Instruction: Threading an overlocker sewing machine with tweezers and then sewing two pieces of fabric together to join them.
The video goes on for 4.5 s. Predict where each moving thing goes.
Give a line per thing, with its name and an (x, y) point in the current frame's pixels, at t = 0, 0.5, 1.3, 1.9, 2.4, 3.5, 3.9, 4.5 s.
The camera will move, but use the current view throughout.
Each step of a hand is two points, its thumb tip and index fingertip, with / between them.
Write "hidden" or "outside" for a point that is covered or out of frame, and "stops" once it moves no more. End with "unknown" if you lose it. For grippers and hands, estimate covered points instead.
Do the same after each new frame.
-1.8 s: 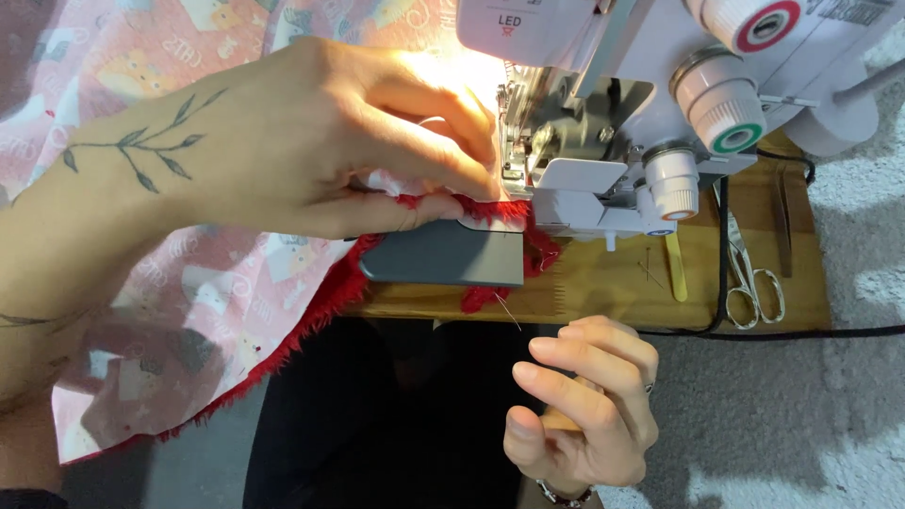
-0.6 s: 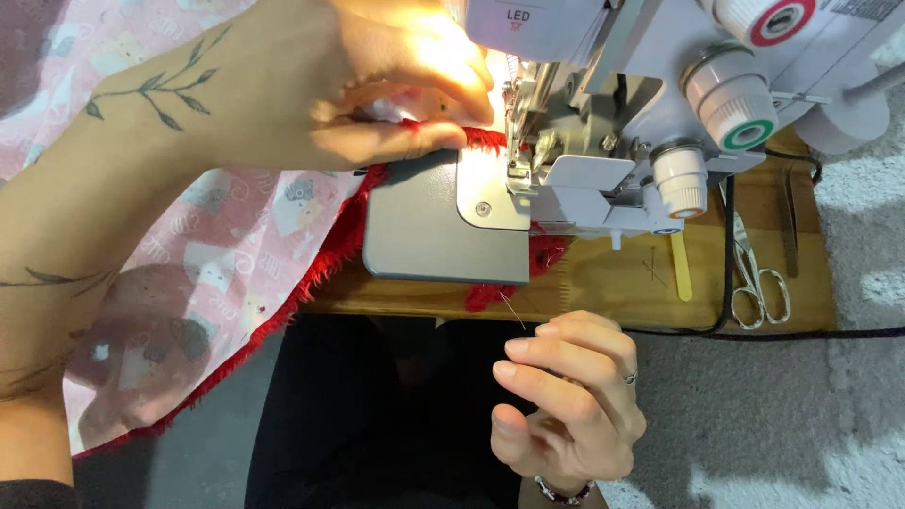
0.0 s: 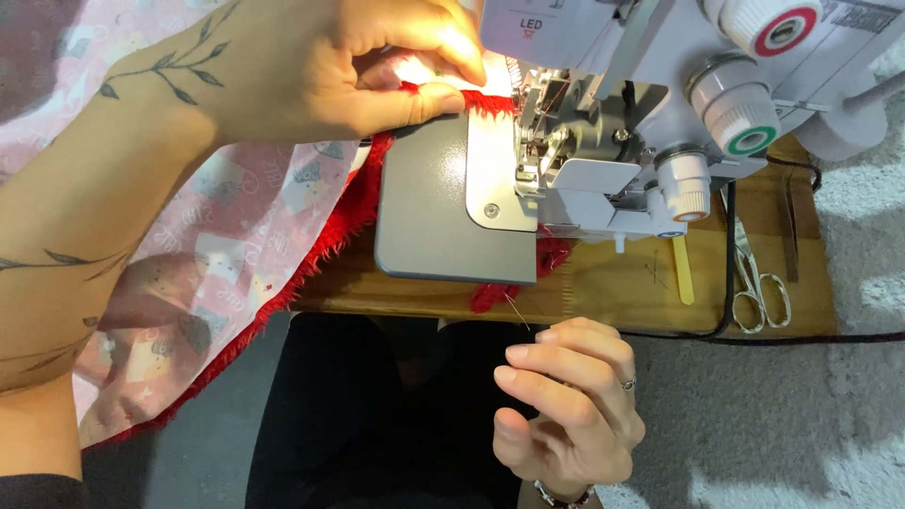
pink cat-print fabric with red fleece backing: (240, 233) (231, 226) (105, 269) (142, 271) (112, 273) (139, 167) (175, 154) (201, 184)
left hand: (453, 102)/(466, 90) (431, 95)/(441, 67) (353, 100)/(414, 109) (384, 91)/(397, 95) (369, 58)/(366, 93) (465, 326)/(480, 247) (470, 292)/(507, 229) (489, 274)/(510, 220)
right hand: (513, 414)/(508, 373) (499, 427)/(495, 383) (266, 346)/(270, 246) (305, 342)/(325, 273) (245, 309)/(271, 213) (551, 272)/(622, 294) (569, 169)/(601, 278) (556, 186)/(611, 268)

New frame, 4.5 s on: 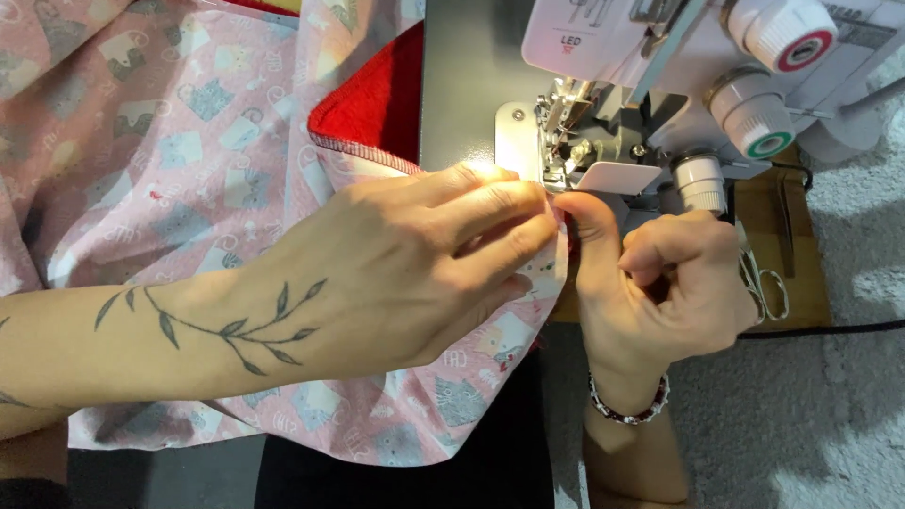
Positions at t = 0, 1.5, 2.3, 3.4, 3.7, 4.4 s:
pink cat-print fabric with red fleece backing: (254, 191) (287, 190) (393, 307) (360, 299) (377, 314) (410, 318)
left hand: (529, 273)/(551, 222) (530, 267)/(542, 208) (441, 236)/(451, 153) (425, 160)/(358, 188) (452, 105)/(396, 132) (459, 191)/(472, 129)
right hand: (583, 190)/(636, 265) (560, 351)/(563, 327) (657, 310)/(639, 317) (486, 408)/(460, 375) (566, 461)/(552, 392) (518, 477)/(490, 381)

